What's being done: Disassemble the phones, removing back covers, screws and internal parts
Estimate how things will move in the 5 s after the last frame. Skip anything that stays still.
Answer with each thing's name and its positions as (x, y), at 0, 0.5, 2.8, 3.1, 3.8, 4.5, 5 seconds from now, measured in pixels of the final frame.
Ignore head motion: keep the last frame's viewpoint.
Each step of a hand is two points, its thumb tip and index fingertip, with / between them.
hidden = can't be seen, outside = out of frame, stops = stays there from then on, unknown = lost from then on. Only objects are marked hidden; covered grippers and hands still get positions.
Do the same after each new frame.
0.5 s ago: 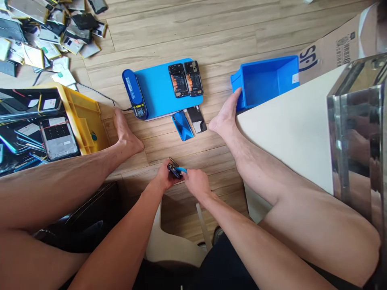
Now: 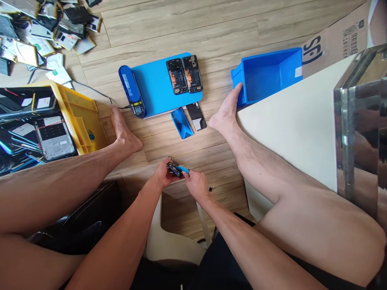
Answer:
light blue plastic pry card: (184, 170) (179, 165) hidden hidden hidden (180, 162) (188, 155)
left hand: (173, 161)/(175, 163) (168, 158)/(175, 164) (173, 168)/(171, 161) (172, 168)/(172, 162) (172, 166)/(171, 160) (158, 172)/(159, 165) (167, 161)/(169, 166)
right hand: (183, 172)/(186, 177) (180, 166)/(181, 160) (169, 183)/(174, 179) (170, 183)/(174, 178) (199, 108)/(198, 109) (211, 92)/(212, 89) (221, 86)/(213, 93)

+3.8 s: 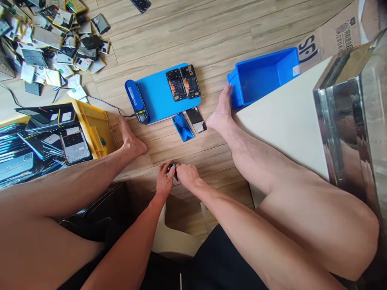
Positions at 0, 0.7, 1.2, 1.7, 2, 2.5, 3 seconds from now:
opened phone body: (174, 171) (170, 173) (175, 171) (180, 172) (170, 192) (166, 261) outside
light blue plastic pry card: hidden (181, 163) (189, 156) (197, 138) (236, 160) outside outside
black and silver film sheet: hidden hidden hidden (181, 143) (182, 145) (200, 228) (217, 257)
left hand: (173, 167)/(172, 162) (161, 173)/(162, 167) (170, 163)/(171, 168) (167, 148)/(190, 154) (153, 150)/(186, 160) (143, 212)/(177, 233) (161, 257)/(199, 288)
right hand: (195, 113)/(195, 114) (206, 98)/(208, 95) (216, 92)/(209, 97) (200, 131)/(202, 123) (240, 159)/(243, 137) (188, 263)/(192, 245) (230, 289)/(215, 261)

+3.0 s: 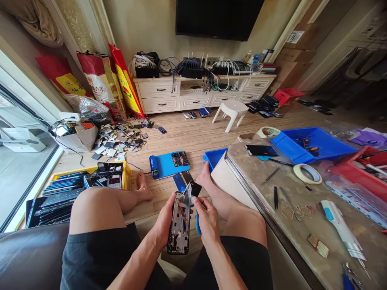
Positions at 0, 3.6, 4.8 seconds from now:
opened phone body: (180, 225) (170, 201) (185, 237)
glossy blue phone back cover: (180, 182) (193, 187) (210, 216)
light blue plastic pry card: (198, 225) (203, 203) (250, 260)
left hand: (175, 192)/(186, 207) (158, 178)/(168, 179) (173, 216)/(191, 228)
right hand: (194, 198)/(192, 203) (194, 184)/(196, 191) (224, 224)/(232, 230)

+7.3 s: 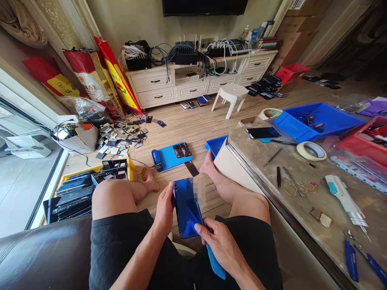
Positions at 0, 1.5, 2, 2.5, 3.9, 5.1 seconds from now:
opened phone body: (188, 209) (199, 204) (213, 218) (210, 211) (205, 206) (218, 206)
glossy blue phone back cover: (188, 208) (199, 203) (213, 218) (210, 211) (205, 206) hidden
light blue plastic pry card: (216, 263) (227, 251) (234, 223) hidden (228, 230) hidden
left hand: (173, 181)/(178, 191) (192, 204)/(184, 220) (203, 218)/(192, 234) (219, 237)/(223, 263) (191, 205)/(219, 215) (219, 230)/(213, 213)
right hand: (195, 221)/(205, 240) (213, 212)/(219, 234) (226, 185)/(235, 206) unknown

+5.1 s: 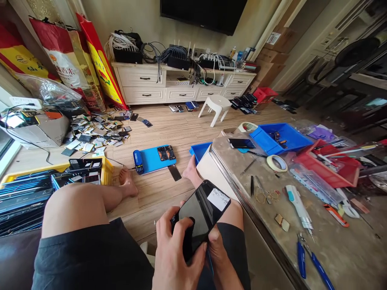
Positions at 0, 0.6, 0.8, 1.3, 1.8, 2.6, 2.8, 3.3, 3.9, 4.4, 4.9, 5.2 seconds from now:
opened phone body: (200, 216) (200, 219) (201, 220) (204, 222) (190, 228) (225, 253) (232, 261) (285, 271) (280, 224) (282, 220) (291, 223) (293, 224)
glossy blue phone back cover: hidden hidden hidden hidden (190, 228) (225, 253) (232, 261) (285, 271) (280, 224) (282, 220) (291, 223) (293, 224)
light blue plastic pry card: hidden hidden hidden hidden (215, 259) (259, 265) (269, 276) (303, 265) (291, 194) (297, 192) stops
left hand: (198, 242)/(194, 225) (197, 239)/(195, 226) (199, 238)/(196, 224) (201, 240)/(198, 224) (184, 222)/(183, 215) (224, 206)/(212, 218) (233, 218)/(214, 228) (278, 223)/(263, 234) (261, 195)/(255, 206) (263, 201)/(259, 205) (265, 201)/(263, 203) (285, 196)/(290, 192)

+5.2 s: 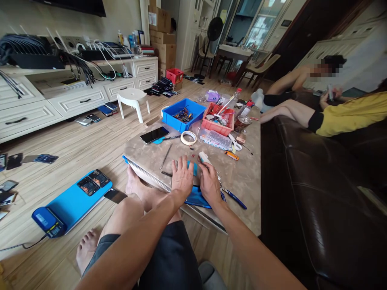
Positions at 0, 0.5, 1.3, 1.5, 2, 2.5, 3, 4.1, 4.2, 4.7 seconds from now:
opened phone body: (197, 196) (196, 195) (196, 195) (196, 195) (196, 195) (196, 195) (191, 195) (165, 246) (154, 261) outside
glossy blue phone back cover: (197, 196) (196, 195) (196, 195) (196, 195) (196, 195) (196, 195) (191, 195) (165, 246) (154, 261) outside
left hand: (190, 171)/(194, 164) (192, 169)/(193, 160) (194, 177)/(195, 164) (195, 177)/(197, 165) (198, 181)/(204, 171) (197, 180)/(204, 171) (183, 184)/(187, 176) (156, 213)/(159, 214) (150, 218)/(156, 215) (141, 228)/(148, 230)
right hand: (202, 174)/(197, 164) (196, 169)/(193, 160) (201, 177)/(194, 171) (199, 183)/(196, 174) (201, 185)/(197, 178) (198, 184)/(198, 173) (199, 188)/(199, 180) (172, 226)/(177, 207) (164, 235)/(172, 209) (156, 237)/(158, 227)

